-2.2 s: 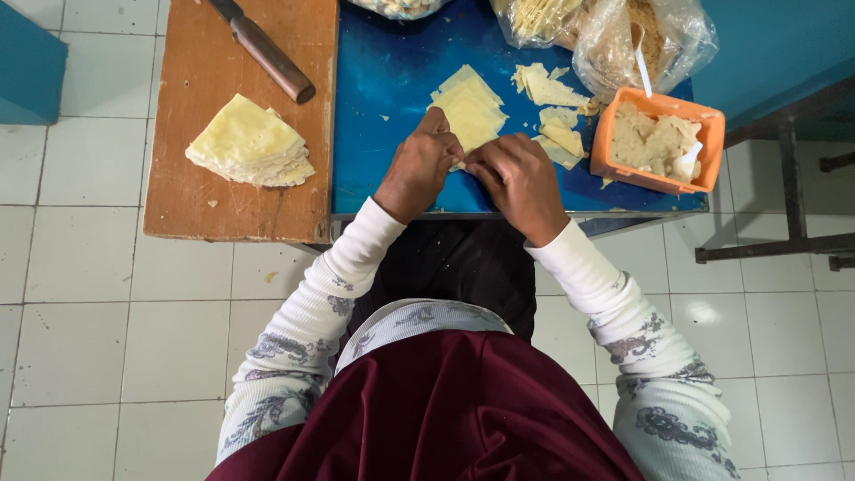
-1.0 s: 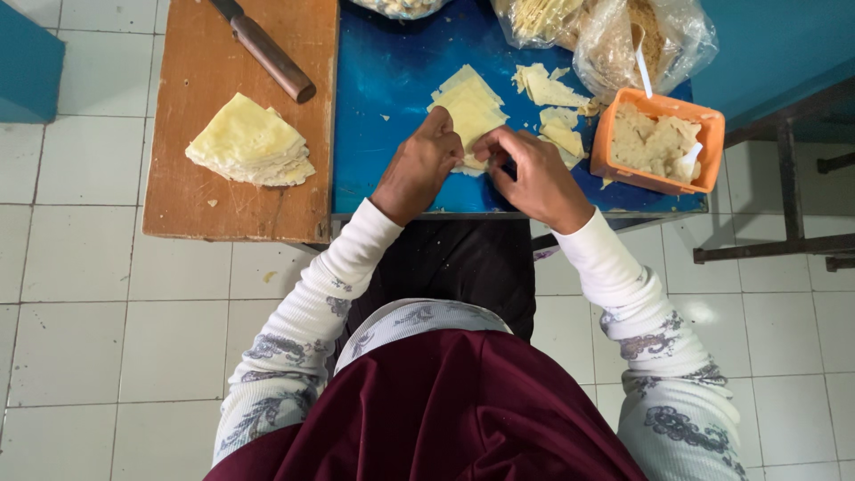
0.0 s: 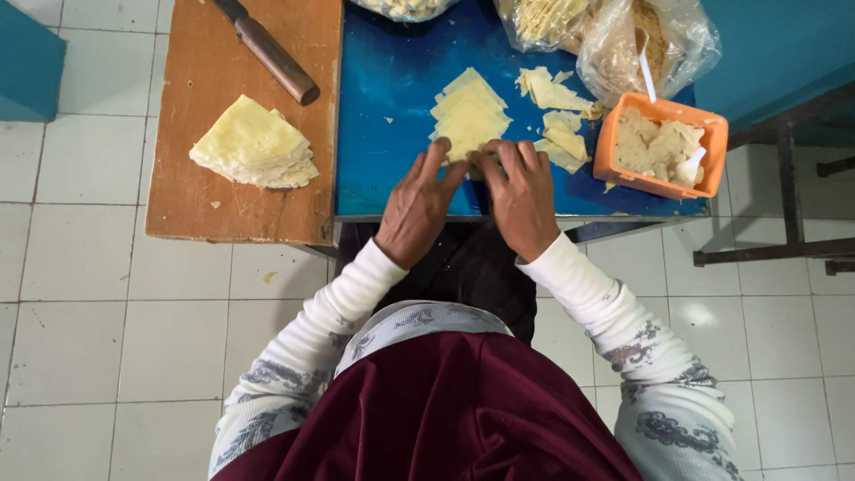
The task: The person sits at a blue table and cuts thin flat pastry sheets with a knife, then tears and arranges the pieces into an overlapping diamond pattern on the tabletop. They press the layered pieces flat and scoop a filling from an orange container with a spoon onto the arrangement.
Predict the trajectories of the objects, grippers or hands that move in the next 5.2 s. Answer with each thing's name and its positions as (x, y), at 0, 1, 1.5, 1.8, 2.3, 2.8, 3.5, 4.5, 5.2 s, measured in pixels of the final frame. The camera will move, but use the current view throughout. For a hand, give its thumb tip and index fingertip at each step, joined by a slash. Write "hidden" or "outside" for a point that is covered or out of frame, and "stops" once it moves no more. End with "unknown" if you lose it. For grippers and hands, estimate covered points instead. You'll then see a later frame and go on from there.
white plastic spoon: (645, 68) (645, 68) (645, 68) (643, 64) (652, 47) (666, 51) (496, 159) (657, 60) (654, 53)
left hand: (441, 186)/(459, 163) (473, 204)/(462, 179) (473, 208)/(473, 174) (473, 209)/(473, 174) (470, 208)/(471, 174) (468, 206)/(469, 174) (445, 159)/(430, 149) (442, 159)/(451, 147) (444, 158)/(445, 155)
right hand: (484, 171)/(477, 153) (484, 99)/(476, 56) unknown

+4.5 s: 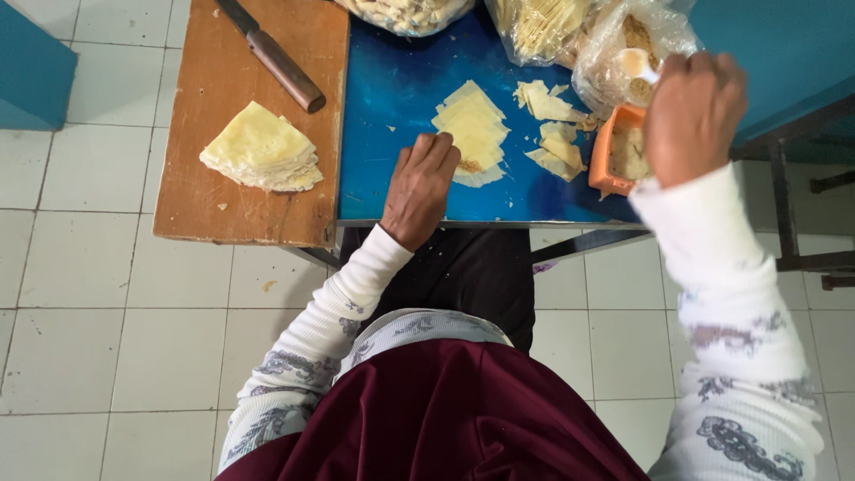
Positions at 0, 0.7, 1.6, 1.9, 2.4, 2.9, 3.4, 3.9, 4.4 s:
left hand: (442, 168)/(451, 156) (444, 167)/(445, 164) (462, 166)/(453, 155) (466, 193)/(462, 161) (463, 153)/(460, 154) (462, 151)/(462, 150) (464, 149)/(462, 147) stops
right hand: (668, 82)/(669, 87) (497, 175)/(506, 167) (491, 180)/(491, 167) (489, 170)/(492, 167) (487, 157)/(493, 153) (484, 167)/(481, 161) (480, 168)/(479, 156) (481, 177)/(482, 167) (481, 157)/(482, 147)

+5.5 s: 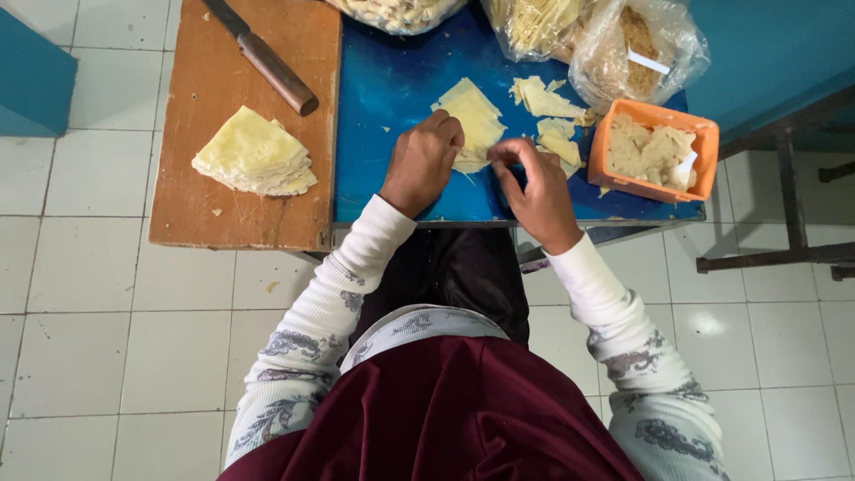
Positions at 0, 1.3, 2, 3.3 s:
left hand: (456, 146)/(455, 144) (467, 164)/(457, 155) (465, 153)/(455, 151) (439, 164)/(441, 143)
right hand: (492, 168)/(493, 155) (472, 164)/(475, 154) (470, 157)/(473, 148) (489, 167)/(476, 149)

